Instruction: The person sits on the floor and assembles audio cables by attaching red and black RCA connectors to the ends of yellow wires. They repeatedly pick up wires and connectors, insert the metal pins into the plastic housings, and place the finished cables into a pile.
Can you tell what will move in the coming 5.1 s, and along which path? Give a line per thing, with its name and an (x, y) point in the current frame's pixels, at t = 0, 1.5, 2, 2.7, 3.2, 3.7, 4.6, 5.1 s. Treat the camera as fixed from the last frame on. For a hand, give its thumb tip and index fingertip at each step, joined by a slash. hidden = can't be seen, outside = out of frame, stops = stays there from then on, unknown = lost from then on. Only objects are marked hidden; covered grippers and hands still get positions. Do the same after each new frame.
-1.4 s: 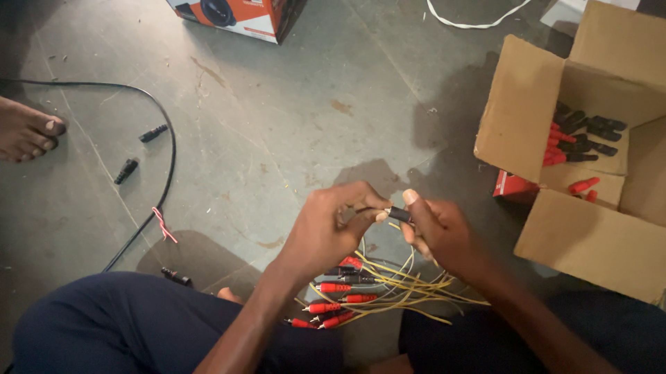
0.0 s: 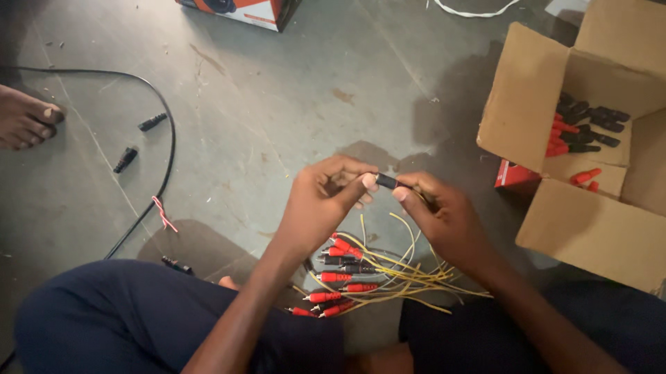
bunch of black RCA plug cables: (386, 182) (311, 156) (312, 158) (298, 161) (306, 166) (319, 162) (227, 143) (231, 143)
left hand: (373, 178)/(377, 170) (319, 155)/(329, 153) (326, 163)/(332, 165) (320, 151)/(329, 163) (324, 154)/(326, 171) (344, 157)/(339, 160) (240, 118)/(251, 134) (252, 120)/(258, 142)
right hand: (400, 195)/(393, 187) (399, 190)/(406, 181) (372, 268)/(376, 256) (364, 231)/(365, 227) (347, 277)/(346, 265) (389, 205)/(389, 199) (326, 286)/(329, 275) (343, 253)/(350, 246)

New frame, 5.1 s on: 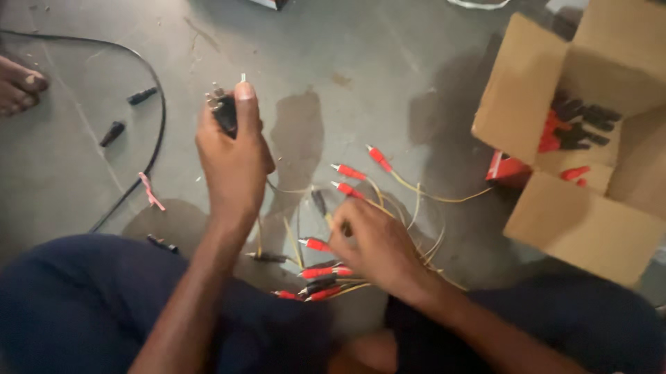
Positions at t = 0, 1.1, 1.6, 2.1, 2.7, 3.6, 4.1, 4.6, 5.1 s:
bunch of black RCA plug cables: (226, 114) (363, 186) (213, 108) (214, 110) (345, 158) (202, 122) (219, 126) (252, 127) (347, 174)
red RCA plug cable: (317, 244) (317, 244) (300, 254) (287, 252) (264, 249) stops
black RCA plug cable: (271, 257) (271, 257) (271, 257) (265, 271) (362, 156) hidden hidden hidden hidden
black RCA plug cable: (321, 284) (321, 284) (321, 284) (321, 284) (321, 284) (321, 284) (321, 284) (343, 218) (364, 177)
left hand: (249, 91)/(254, 115) (394, 197)/(371, 216) (252, 90)/(246, 126) (246, 84)/(241, 132) (385, 160)/(377, 164) (239, 84)/(244, 123) (256, 92)/(249, 136) (298, 112)/(284, 150) (395, 191)/(375, 186)
right hand: (336, 231)/(343, 224) (393, 191)/(385, 138) (323, 251)/(318, 237) (287, 272)/(294, 263) (355, 202)/(359, 197) (332, 290)/(326, 275) (335, 294)/(329, 279) (363, 235)/(361, 218) (376, 213)/(379, 197)

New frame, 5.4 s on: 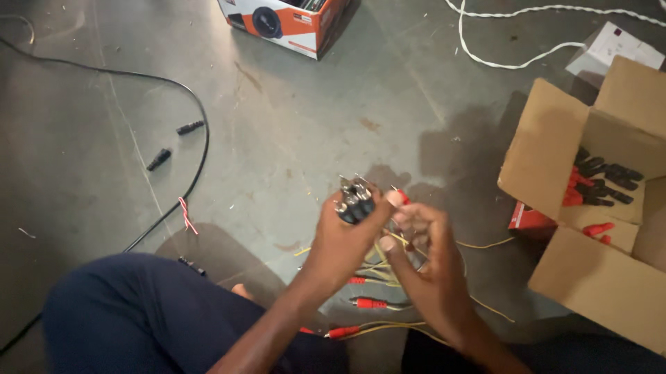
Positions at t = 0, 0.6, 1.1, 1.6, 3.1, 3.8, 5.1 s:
bunch of black RCA plug cables: (355, 204) (265, 176) (246, 171) (271, 172) (384, 237) (385, 246) (350, 197)
left hand: (396, 202)/(388, 217) (269, 134)/(273, 168) (244, 128)/(249, 159) (280, 136)/(283, 178) (411, 266)/(406, 256) (414, 273)/(416, 240) (378, 216)/(368, 214)
right hand: (385, 247)/(399, 218) (367, 251)/(348, 265) (377, 247)/(356, 263) (375, 268)/(369, 232) (409, 243)/(388, 203) (403, 248)/(374, 210) (531, 222)/(548, 212)

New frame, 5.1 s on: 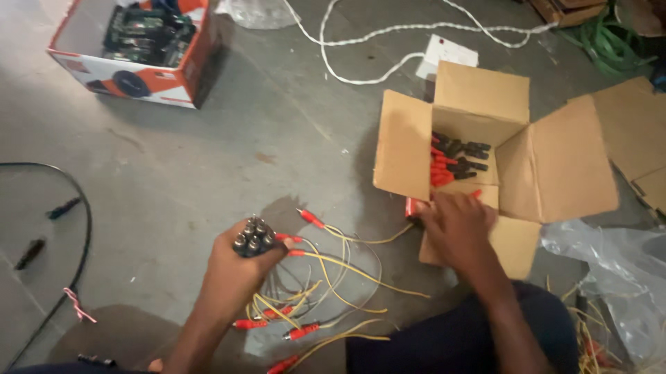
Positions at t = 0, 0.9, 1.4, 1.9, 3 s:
bunch of black RCA plug cables: (254, 239) (248, 220) (245, 220) (242, 220) (97, 241)
tangle of yellow wires with plugs: (591, 332) (591, 332) (581, 325) (604, 363) outside
left hand: (287, 248)/(278, 249) (270, 227)/(257, 231) unknown
right hand: (420, 207)/(431, 194) (549, 356)/(610, 340) (554, 347)/(570, 331) (595, 355)/(618, 347) (572, 47)/outside

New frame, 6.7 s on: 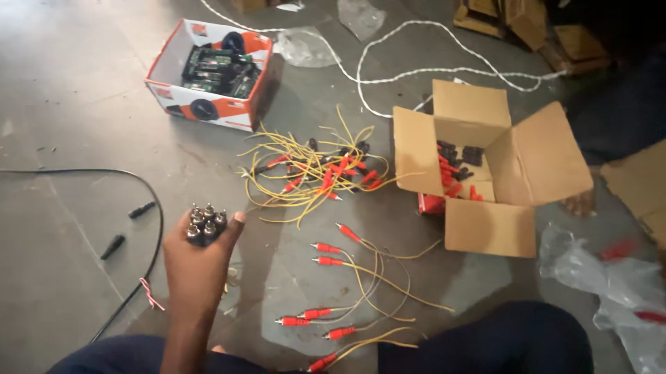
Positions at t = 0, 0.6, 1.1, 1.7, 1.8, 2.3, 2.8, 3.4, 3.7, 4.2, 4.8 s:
bunch of black RCA plug cables: (206, 225) (166, 228) (171, 227) (219, 231) (235, 236) (309, 263) (303, 263) (261, 234) (247, 237) (264, 233) (240, 229)
black RCA plug cable: hidden hidden (311, 194) (325, 204) (349, 224) (321, 266) hidden hidden hidden hidden hidden
left hand: (240, 217)/(224, 234) (197, 213)/(183, 230) (202, 213)/(187, 228) (261, 229)/(251, 231) (277, 239)/(265, 238) (344, 286)/(335, 266) (335, 280)/(319, 286) (300, 234)/(291, 243) (278, 218)/(269, 237) (293, 228)/(285, 231) (273, 218)/(264, 240)
right hand: (615, 230)/(616, 223) (307, 193)/(293, 183) (341, 196)/(324, 183) (337, 216)/(338, 194) (357, 227)/(358, 207) (338, 272)/(327, 257) (349, 234)/(338, 235) (336, 154)/(340, 155) (345, 165)/(342, 164) (318, 270)/(304, 252) (323, 181)/(321, 171)

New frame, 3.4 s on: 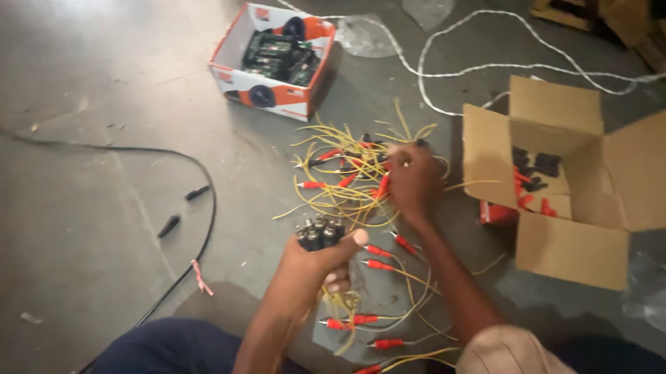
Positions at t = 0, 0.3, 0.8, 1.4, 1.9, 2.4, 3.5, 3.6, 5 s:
bunch of black RCA plug cables: (321, 234) (307, 235) (322, 232) (300, 226) (283, 221) (319, 231) (354, 268) (352, 256) (294, 221)
black RCA plug cable: hidden hidden hidden hidden (382, 154) (365, 242) hidden hidden hidden
left hand: (362, 238)/(350, 246) (340, 219)/(329, 237) (354, 230)/(344, 233) (335, 218)/(323, 240) (318, 213)/(309, 232) (346, 223)/(351, 236) (385, 295)/(379, 289) (379, 286)/(381, 279) (330, 218)/(323, 218)
right hand: (395, 153)/(398, 154) (411, 166)/(406, 165) (374, 277)/(361, 256) (381, 180)/(379, 170) (389, 152)/(388, 141) (373, 248)/(367, 222) (381, 261)/(360, 231) (390, 232)/(365, 209) (338, 259)/(331, 240)

